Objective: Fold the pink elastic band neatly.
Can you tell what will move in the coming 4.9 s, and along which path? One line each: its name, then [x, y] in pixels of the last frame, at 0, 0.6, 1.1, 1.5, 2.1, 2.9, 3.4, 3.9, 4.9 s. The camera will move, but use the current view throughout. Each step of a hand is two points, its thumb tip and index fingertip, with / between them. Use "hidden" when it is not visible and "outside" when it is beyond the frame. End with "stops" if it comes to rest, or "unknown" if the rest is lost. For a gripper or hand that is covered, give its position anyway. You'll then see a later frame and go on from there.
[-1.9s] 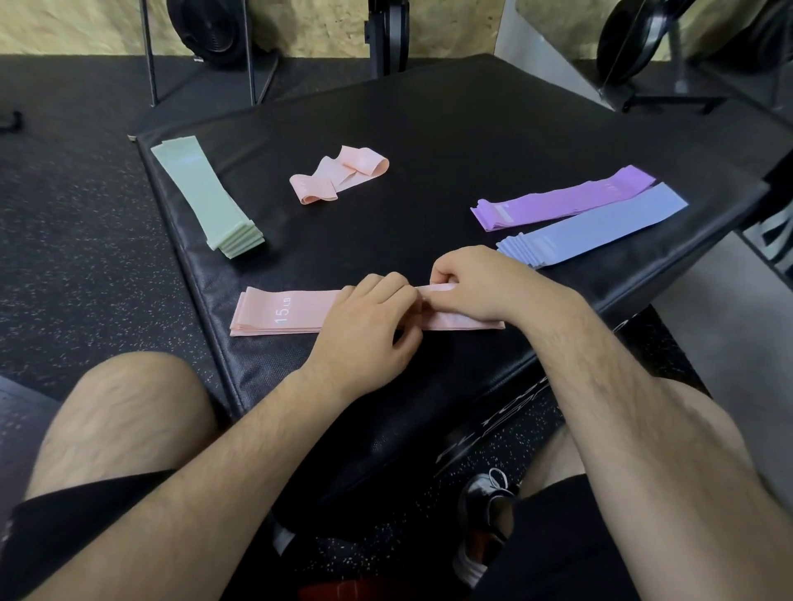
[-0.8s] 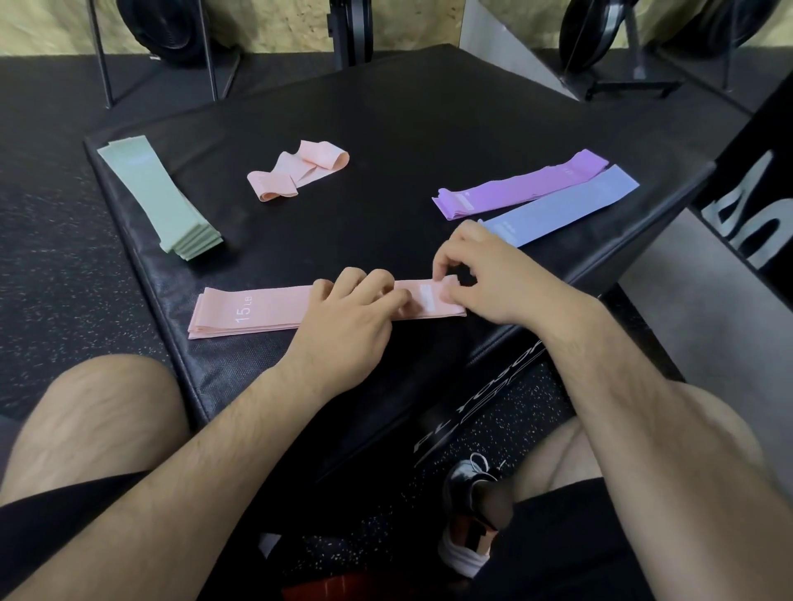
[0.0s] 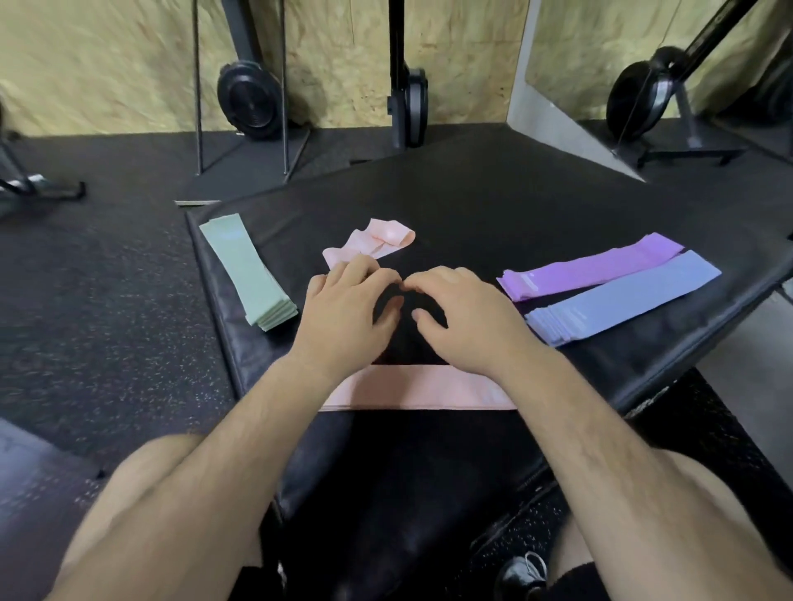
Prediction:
single pink elastic band: [369, 243] [369, 243] [379, 254] [386, 271] [387, 281] [410, 274] [461, 331] [413, 406] [400, 406]
left hand: [393, 300]/[395, 283] [353, 285]/[344, 276] [362, 297]/[381, 282] [370, 300]/[392, 289] [369, 317]/[377, 292] [360, 255]/[369, 231] [339, 290]/[348, 295] [274, 354]/[281, 344] [278, 374]/[293, 369]
right hand: [419, 307]/[403, 283] [403, 286]/[380, 271] [405, 282]/[392, 282] [405, 266]/[393, 276] [393, 319]/[386, 299] [391, 243]/[388, 254] [375, 308]/[376, 324] [322, 353]/[323, 366] [297, 367]/[307, 378]

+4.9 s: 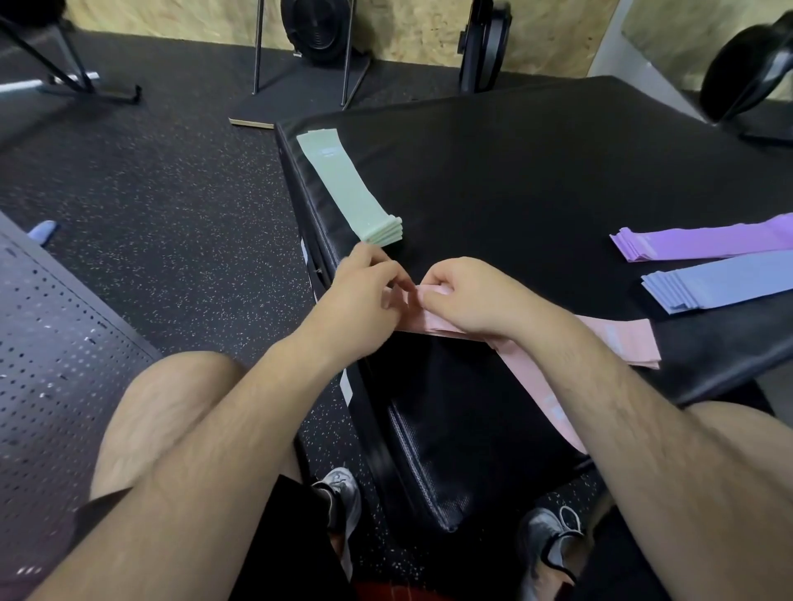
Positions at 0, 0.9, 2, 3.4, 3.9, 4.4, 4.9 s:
single pink elastic band: [506, 347] [518, 324] [520, 327] [534, 319] [529, 322] [523, 323] [510, 322]
left hand: [395, 294]/[409, 292] [392, 297]/[407, 297] [456, 319]/[450, 318] [521, 312]/[509, 318] [532, 320]/[511, 317] [523, 321]/[511, 318] [600, 341]/[590, 333]
right hand: [416, 290]/[423, 303] [459, 301]/[485, 299] [489, 302]/[512, 311] [529, 308]/[545, 319] [568, 316]/[580, 320] [597, 328]/[608, 326] [640, 336]/[640, 328]

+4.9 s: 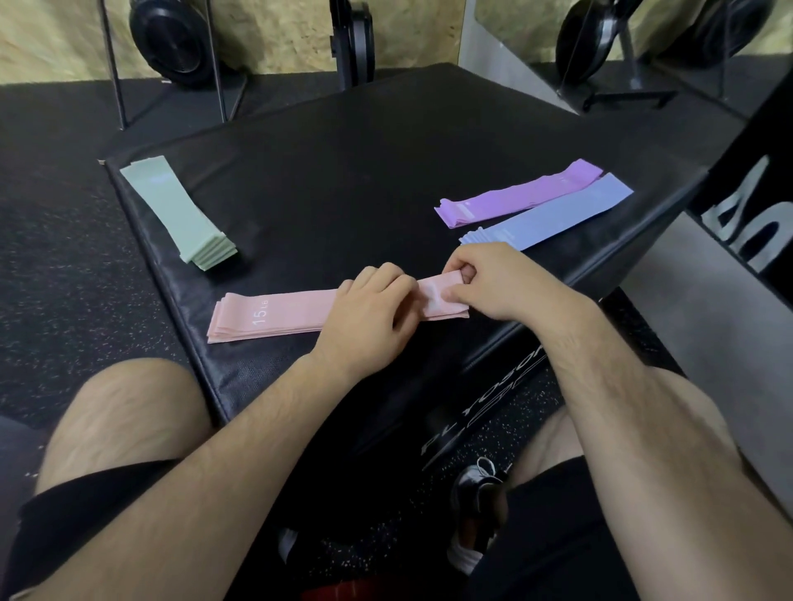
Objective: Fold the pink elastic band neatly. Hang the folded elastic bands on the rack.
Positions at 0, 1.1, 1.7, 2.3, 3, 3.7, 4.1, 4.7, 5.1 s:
stack of pink elastic bands: [335, 310] [358, 307] [357, 306] [346, 306] outside outside outside outside outside
left hand: [413, 304]/[410, 298] [335, 299]/[360, 282] [326, 309]/[345, 288] [305, 326]/[313, 301] outside unknown
right hand: [449, 291]/[448, 284] [388, 310]/[372, 299] [389, 306]/[378, 286] [394, 310]/[361, 276] outside outside outside outside outside

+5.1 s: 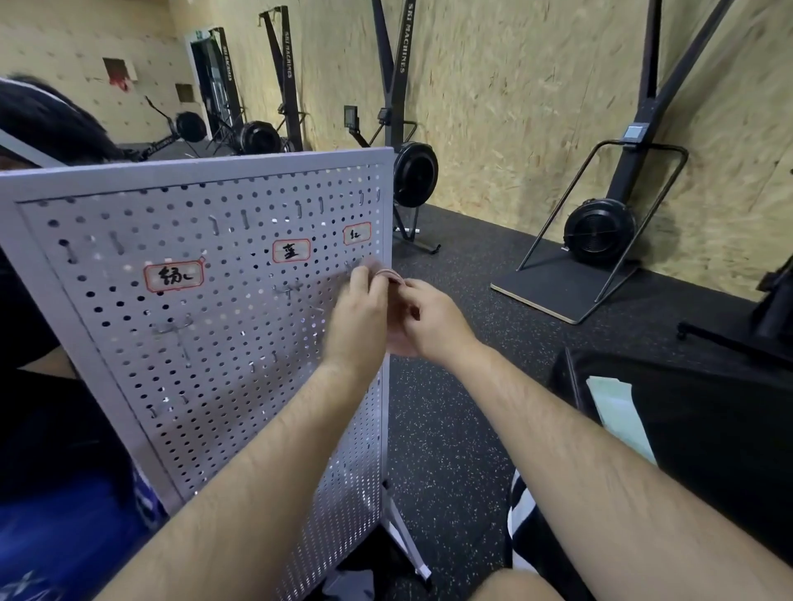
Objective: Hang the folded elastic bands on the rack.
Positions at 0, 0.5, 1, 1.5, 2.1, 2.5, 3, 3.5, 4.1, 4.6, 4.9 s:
stack of pink elastic bands: [389, 279] [384, 291] [383, 332] stops
stack of green elastic bands: [622, 419] [622, 419] [622, 419] [622, 419] [622, 419] [626, 459] [621, 466] [703, 502] [768, 560] [753, 588] [743, 593]
left hand: [367, 319]/[378, 293] [378, 317]/[377, 305] [504, 432]/[504, 404] outside [654, 507]/[651, 484] [627, 465]/[632, 461] [628, 472]/[645, 415] [728, 535]/[705, 494] [773, 586]/[758, 537] outside/[718, 565] outside/[714, 568]
right hand: [403, 311]/[386, 302] [402, 318]/[384, 305] [543, 416]/[527, 397] outside [699, 525]/[688, 496] [646, 464]/[658, 470] [634, 461]/[638, 449] [750, 522]/[748, 505] outside outside outside

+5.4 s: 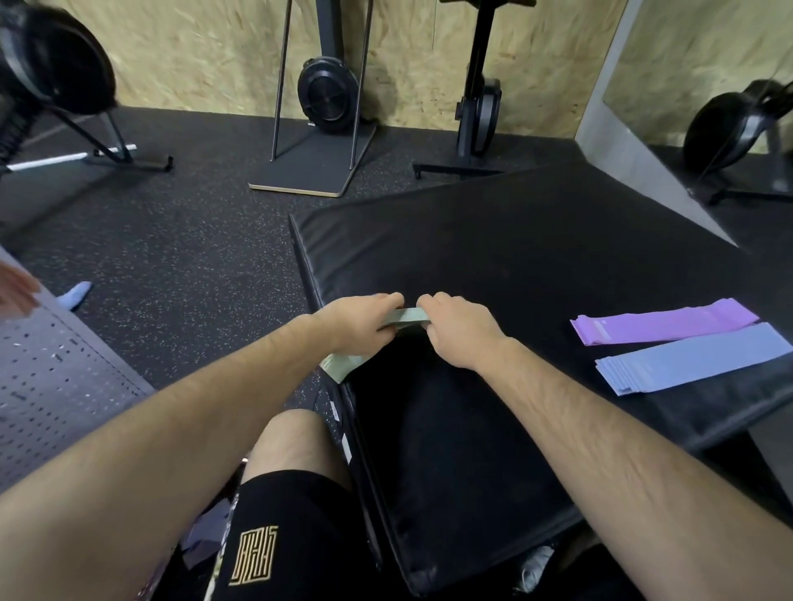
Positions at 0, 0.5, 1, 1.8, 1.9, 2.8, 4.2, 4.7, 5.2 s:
stack of green elastic bands: [408, 317] [297, 249] [84, 268] hidden hidden outside hidden hidden hidden
left hand: [391, 327]/[386, 318] [298, 253]/[291, 244] [95, 308]/[95, 267] unknown
right hand: [427, 319]/[424, 309] [352, 288]/[308, 252] [157, 303]/[123, 283] outside outside outside [626, 370]/[610, 333] [737, 392]/[711, 358] [720, 369]/[687, 357]

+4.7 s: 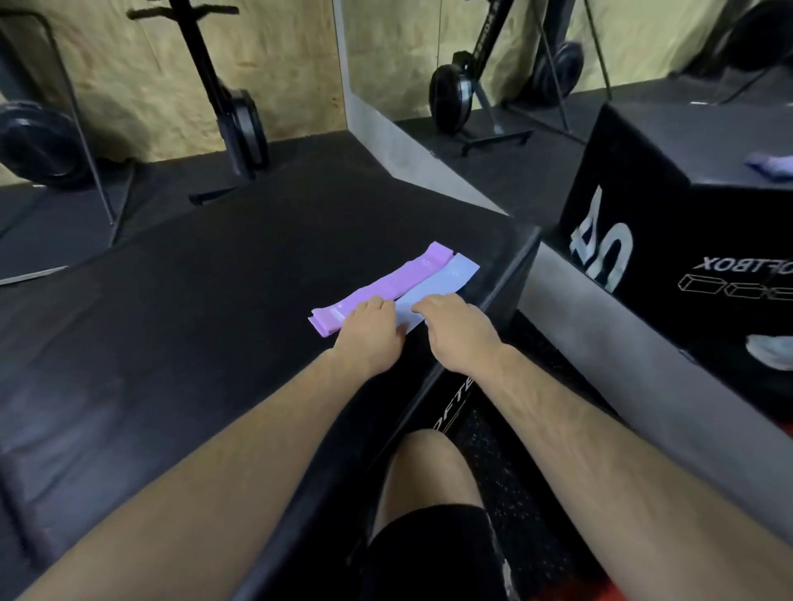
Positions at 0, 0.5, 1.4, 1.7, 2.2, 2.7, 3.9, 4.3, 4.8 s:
stack of blue elastic bands: [424, 297] [417, 304] [373, 335] [278, 382] [277, 422] [240, 445] [259, 436] [235, 445] [235, 445]
left hand: [398, 325]/[388, 316] [398, 313]/[386, 301] [339, 350]/[358, 326] [241, 391]/[258, 379] [238, 445]/[255, 426] [161, 484]/[166, 460] [240, 451]/[239, 407] [340, 360]/[346, 347] [329, 355]/[334, 351]
right hand: [435, 324]/[415, 303] [430, 307]/[408, 307] [384, 331]/[395, 325] [295, 376]/[307, 370] [289, 410]/[337, 389] [316, 419]/[307, 405] [265, 434]/[258, 391] [380, 360]/[375, 343] [382, 350]/[371, 345]

